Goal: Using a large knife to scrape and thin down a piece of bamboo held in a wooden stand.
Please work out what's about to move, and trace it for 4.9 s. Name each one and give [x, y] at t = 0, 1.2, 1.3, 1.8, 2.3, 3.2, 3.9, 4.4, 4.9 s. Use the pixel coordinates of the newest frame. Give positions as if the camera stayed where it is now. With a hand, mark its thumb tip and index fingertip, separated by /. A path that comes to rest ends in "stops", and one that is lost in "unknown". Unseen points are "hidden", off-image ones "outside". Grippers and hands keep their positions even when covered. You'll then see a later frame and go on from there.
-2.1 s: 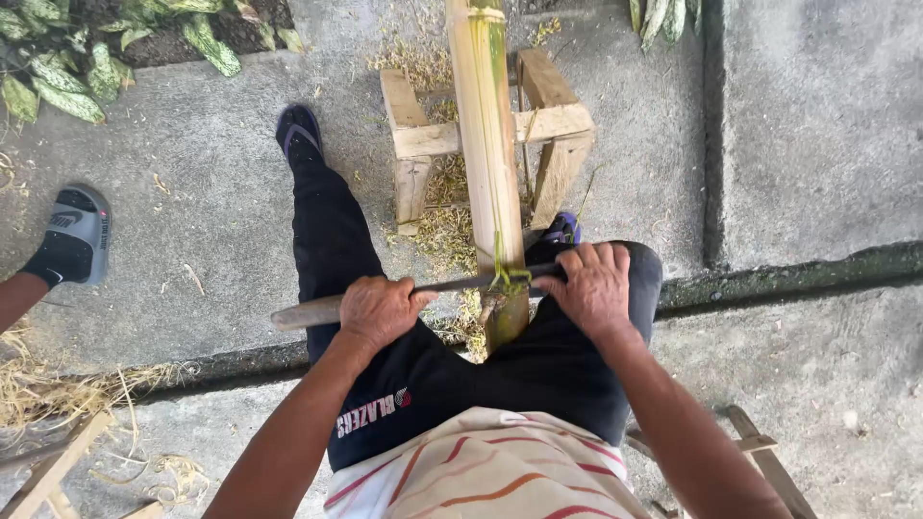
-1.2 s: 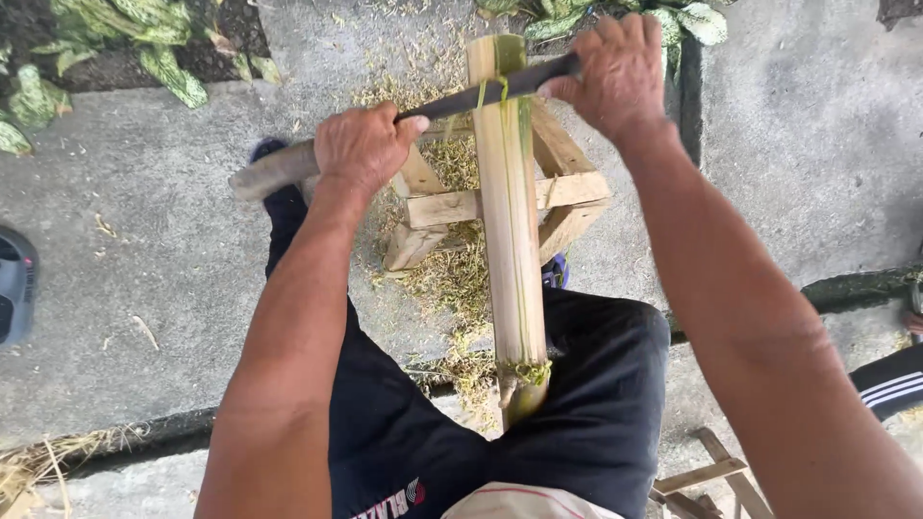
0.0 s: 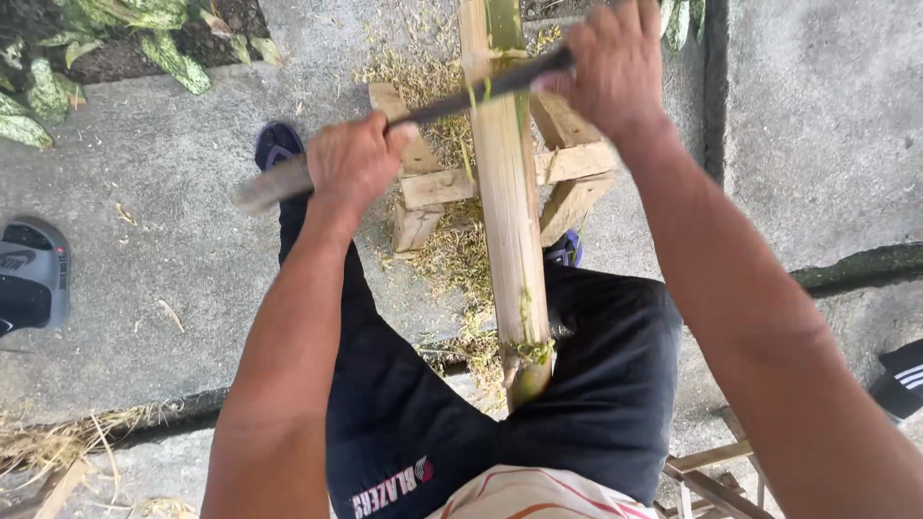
machete with wooden handle: [444, 108] [439, 63] [447, 94] [480, 314] [490, 319] [479, 285] [478, 291] [498, 295] [488, 251]
left hand: [416, 129]/[386, 151] [420, 90]/[389, 102] [428, 107]/[394, 116] [468, 320]/[438, 329] [476, 324]/[445, 331] [454, 295]/[424, 301] [458, 304]/[425, 308] [473, 307]/[438, 316] [472, 276]/[431, 286]

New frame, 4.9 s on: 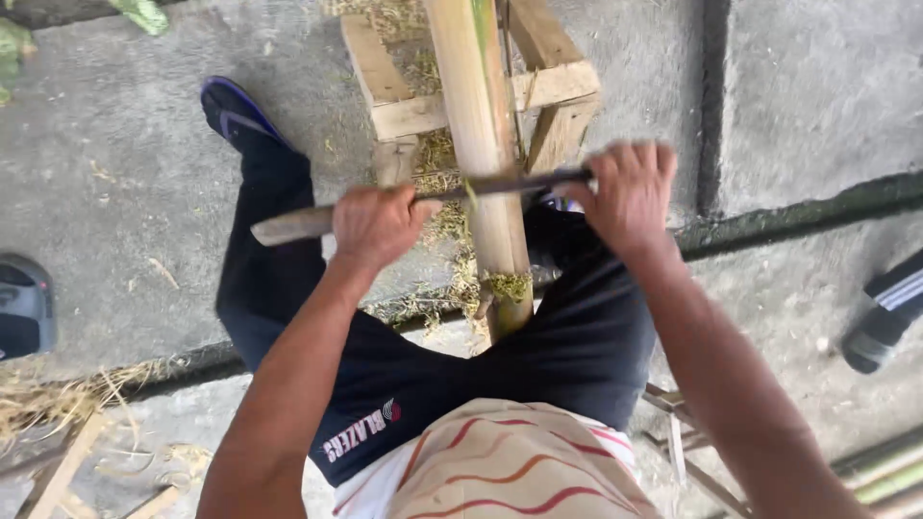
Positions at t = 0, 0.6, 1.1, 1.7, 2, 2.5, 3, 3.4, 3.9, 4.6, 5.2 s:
machete with wooden handle: [459, 193] [451, 182] [468, 198] [472, 265] [472, 234] [482, 271] [441, 192] [417, 131] [399, 36] [441, 239] [442, 246]
left hand: [445, 220]/[406, 235] [435, 200]/[406, 210] [442, 227]/[413, 241] [447, 259]/[429, 271] [440, 237]/[431, 248] [452, 277]/[443, 287] [415, 206]/[390, 213] [382, 152]/[361, 175] [371, 67]/[345, 87] [425, 257]/[399, 264] [409, 299]/[377, 272]
right hand: [558, 203]/[590, 181] [545, 170]/[573, 146] [550, 200]/[582, 178] [533, 261]/[552, 241] [520, 238]/[542, 224] [530, 272]/[544, 252] [527, 177]/[551, 145] [500, 106]/[527, 77] [497, 15]/outside [530, 223]/[545, 190] [541, 213]/[553, 183]

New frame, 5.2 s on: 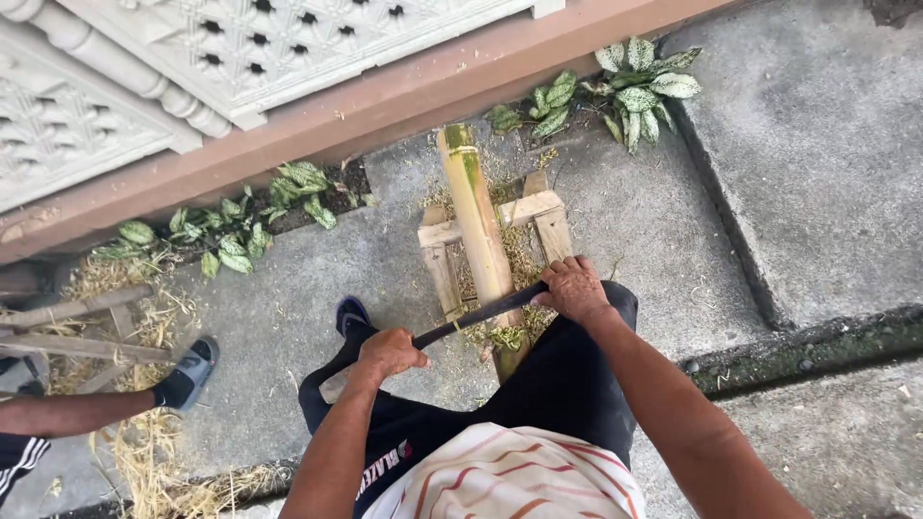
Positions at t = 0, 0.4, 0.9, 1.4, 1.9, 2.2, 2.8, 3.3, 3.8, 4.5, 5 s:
machete with wooden handle: [456, 326] [453, 316] [441, 255] [436, 230] [436, 214] [437, 204] [434, 193] [439, 180] [436, 203] [441, 198] [442, 209]
left hand: [428, 366]/[410, 348] [428, 365]/[411, 325] [405, 281]/[383, 270] [399, 247]/[380, 242] [389, 223]/[377, 223] [389, 213]/[380, 213] [392, 209]/[376, 211] [395, 212]/[380, 211] [393, 214]/[381, 214] [402, 223]/[387, 228] [399, 219]/[391, 217]
right hand: [533, 302]/[544, 280] [537, 293]/[551, 275] [502, 227]/[523, 224] [490, 180]/[519, 201] [500, 155]/[524, 181] [502, 149]/[524, 175] [497, 137]/[518, 162] [501, 140]/[523, 163] [497, 140]/[520, 164] [501, 152]/[526, 178] [499, 142]/[526, 166]

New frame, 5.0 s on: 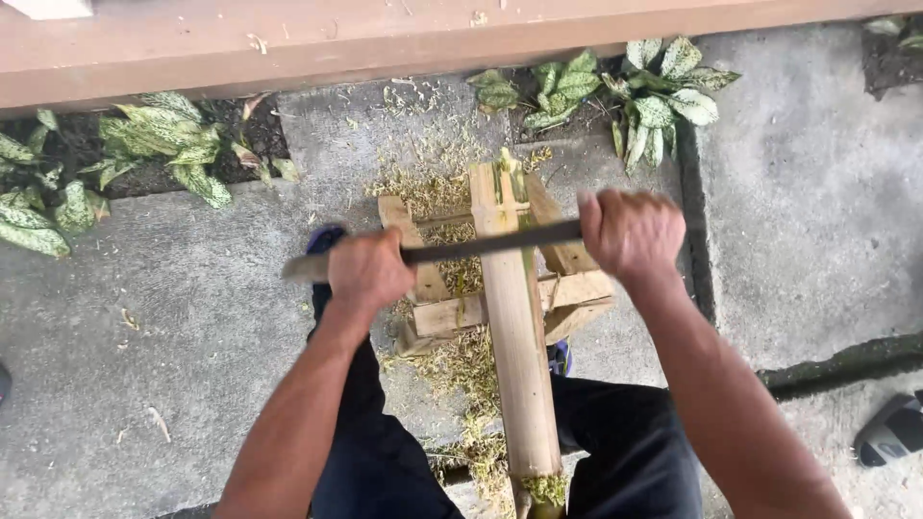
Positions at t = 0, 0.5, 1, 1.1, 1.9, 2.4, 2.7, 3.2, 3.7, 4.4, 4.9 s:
machete with wooden handle: [482, 247] [480, 212] [485, 212] [484, 244] [480, 184] [479, 232] [480, 205] [493, 250] [493, 168] [491, 203] [495, 236]
left hand: [409, 241]/[394, 234] [406, 226]/[385, 225] [406, 235]/[383, 232] [403, 243]/[384, 242] [419, 223]/[393, 214] [403, 242]/[388, 238] [401, 221]/[396, 214] [416, 255]/[397, 254] [406, 216]/[397, 199] [411, 232]/[399, 220] [421, 237]/[400, 231]
right hand: [587, 176]/[610, 212] [587, 153]/[601, 186] [593, 158]/[606, 196] [594, 181]/[608, 217] [597, 157]/[605, 182] [590, 168]/[603, 200] [588, 138]/[604, 176] [600, 181]/[617, 210] [603, 118]/[621, 154] [603, 159]/[624, 196] [608, 164]/[627, 199]

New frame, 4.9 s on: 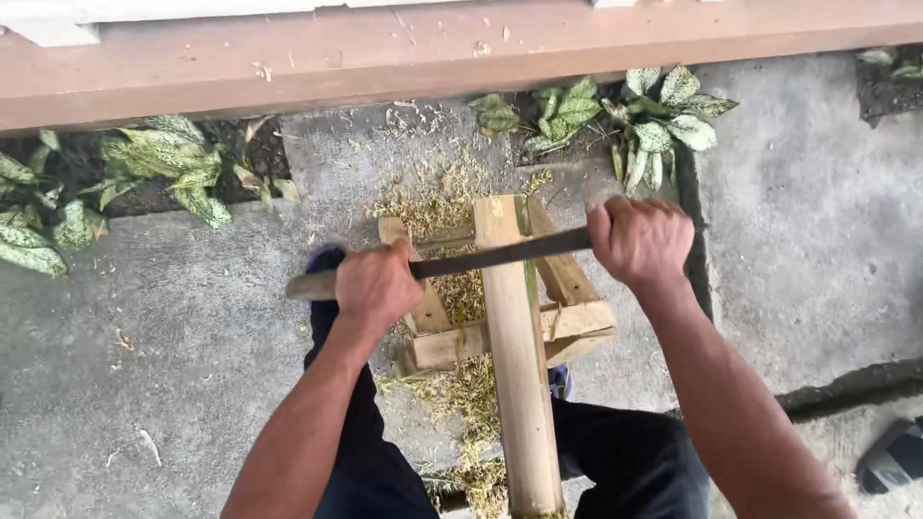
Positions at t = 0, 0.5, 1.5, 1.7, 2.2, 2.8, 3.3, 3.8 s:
machete with wooden handle: [490, 258] [487, 203] [497, 223] [505, 255] [496, 253] [485, 245] [448, 212] [384, 250]
left hand: [417, 257]/[396, 251] [413, 238]/[402, 237] [423, 255]/[402, 253] [424, 268]/[404, 258] [418, 260]/[396, 259] [421, 256]/[396, 248] [385, 247]/[373, 242] [422, 366]/[407, 372]
right hand: [600, 191]/[619, 225] [597, 165]/[614, 197] [582, 173]/[611, 214] [578, 183]/[612, 221] [601, 192]/[618, 227] [599, 201]/[613, 229] [541, 150]/[571, 157] [472, 318]/[514, 264]

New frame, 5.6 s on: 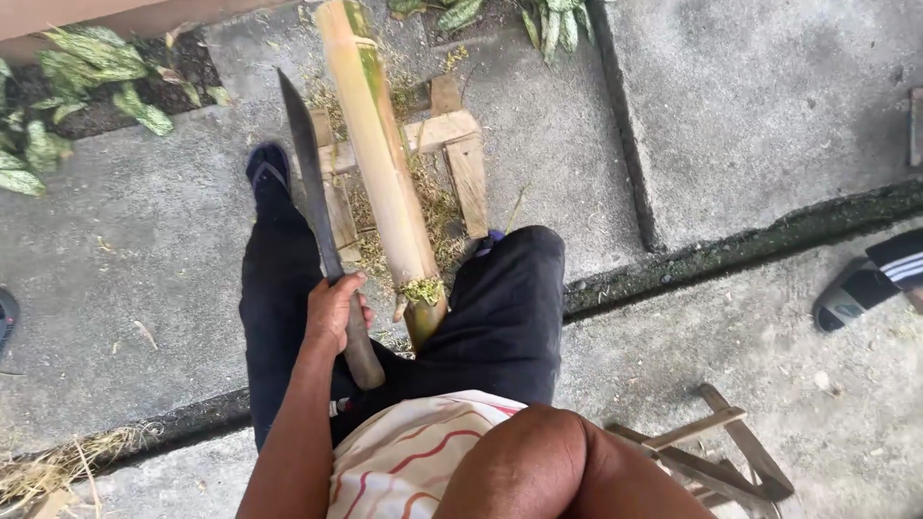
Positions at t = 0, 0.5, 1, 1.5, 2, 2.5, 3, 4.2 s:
machete with wooden handle: [323, 231] [325, 221] [343, 218] [337, 237] [343, 250] [345, 239] stops
left hand: [363, 273]/[361, 279] [365, 266]/[361, 270] [379, 267]/[375, 272] [378, 277]/[375, 281] stops

